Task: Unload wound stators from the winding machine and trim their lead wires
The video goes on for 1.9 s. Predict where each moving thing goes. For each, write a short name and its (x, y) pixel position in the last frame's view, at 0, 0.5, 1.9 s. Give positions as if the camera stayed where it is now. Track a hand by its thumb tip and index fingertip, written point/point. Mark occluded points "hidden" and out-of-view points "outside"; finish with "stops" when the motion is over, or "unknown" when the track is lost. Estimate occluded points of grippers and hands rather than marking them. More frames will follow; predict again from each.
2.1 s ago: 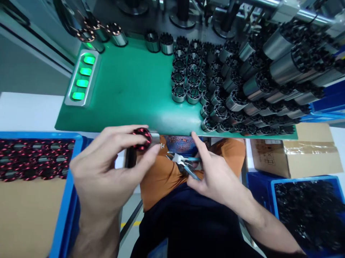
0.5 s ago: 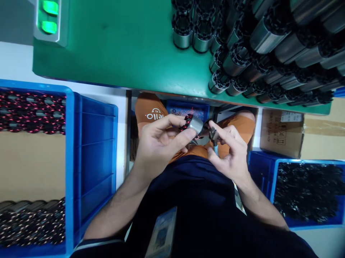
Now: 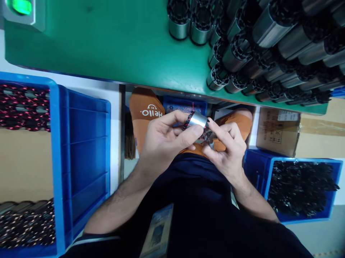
red-wire wound stator: (197, 123) (198, 122) outside
left hand: (215, 127)/(198, 129) (215, 125)/(199, 128) outside

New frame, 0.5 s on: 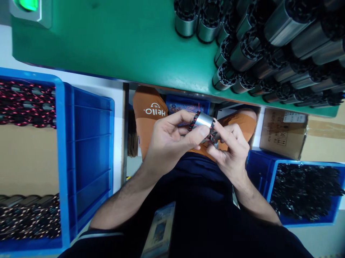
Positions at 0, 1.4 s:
red-wire wound stator: (203, 123) outside
left hand: (221, 127)/(204, 129) outside

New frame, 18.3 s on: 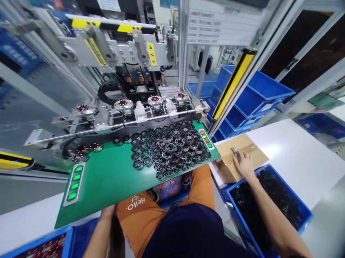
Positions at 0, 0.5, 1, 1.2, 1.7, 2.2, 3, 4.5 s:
copper-wire wound stator: (84, 109) (84, 109) (84, 109) (84, 109) (84, 109) (65, 100) (91, 162) (91, 162)
copper-wire wound stator: (123, 104) (123, 104) (123, 104) (123, 104) (123, 104) (113, 94) (105, 160) (105, 160)
red-wire wound stator: (155, 100) (155, 100) (155, 100) (155, 100) (155, 100) (155, 100) hidden (116, 118)
red-wire wound stator: (181, 95) (181, 95) (181, 95) (181, 95) (181, 95) (181, 95) (181, 95) (162, 171)

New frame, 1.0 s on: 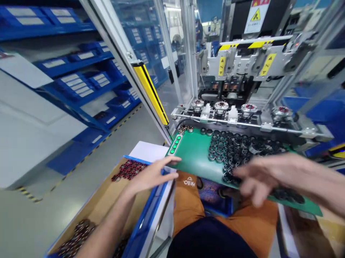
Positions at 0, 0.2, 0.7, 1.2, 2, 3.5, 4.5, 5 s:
copper-wire wound stator: (198, 102) (198, 102) (197, 103) (197, 95) (189, 136) stops
copper-wire wound stator: (222, 105) (222, 105) (222, 104) (223, 96) (195, 139) stops
red-wire wound stator: (249, 108) (249, 108) (249, 108) (249, 108) hidden (222, 114) (185, 141) (185, 141)
red-wire wound stator: (282, 111) (282, 111) (282, 111) (282, 111) (282, 111) (249, 175) (193, 144) (193, 144)
unwound steel stator core: (212, 157) (212, 157) (212, 157) (212, 157) (212, 157) (212, 157) (211, 155) (199, 160)
left hand: (180, 173)/(182, 160) (191, 119)/(191, 113) (201, 109)/(197, 106) (198, 104)/(195, 103) (202, 122)/(203, 118) (225, 120)/(217, 123) (212, 160)/(212, 158) (203, 168)/(199, 151)
right hand: (250, 152)/(233, 156) (228, 113)/(227, 111) (218, 113)/(223, 113) (216, 104)/(220, 107) (239, 105)/(238, 103) (250, 177)/(250, 181) (218, 156)/(220, 160) (203, 169)/(211, 153)

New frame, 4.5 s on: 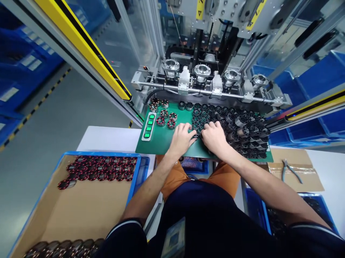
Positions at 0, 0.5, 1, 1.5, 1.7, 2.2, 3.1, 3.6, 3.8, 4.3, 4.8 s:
unwound steel stator core: (193, 133) (191, 148) (161, 141) (165, 146) (159, 142) (160, 149) (188, 70) (170, 57) (169, 60) (169, 61) (173, 65)
unwound steel stator core: (203, 134) (208, 147) (186, 142) (183, 145) (182, 141) (183, 148) (216, 67) (205, 63) (204, 66) (202, 64) (203, 67)
left hand: (195, 139)/(196, 137) (200, 158)/(192, 139) (169, 144)/(162, 133) (169, 148)/(165, 141) (164, 144)/(161, 136) (165, 149)/(162, 142) (194, 81)/(188, 61) (173, 69)/(166, 52) (172, 70)/(168, 56) (171, 76)/(170, 57) (184, 85)/(178, 62)
right hand: (203, 134)/(203, 137) (200, 160)/(205, 138) (181, 149)/(182, 137) (179, 148)/(181, 141) (179, 147)/(177, 137) (177, 150)/(177, 144) (212, 78)/(212, 61) (204, 72)/(206, 61) (204, 70)/(206, 62) (202, 76)/(201, 63) (201, 90)/(200, 73)

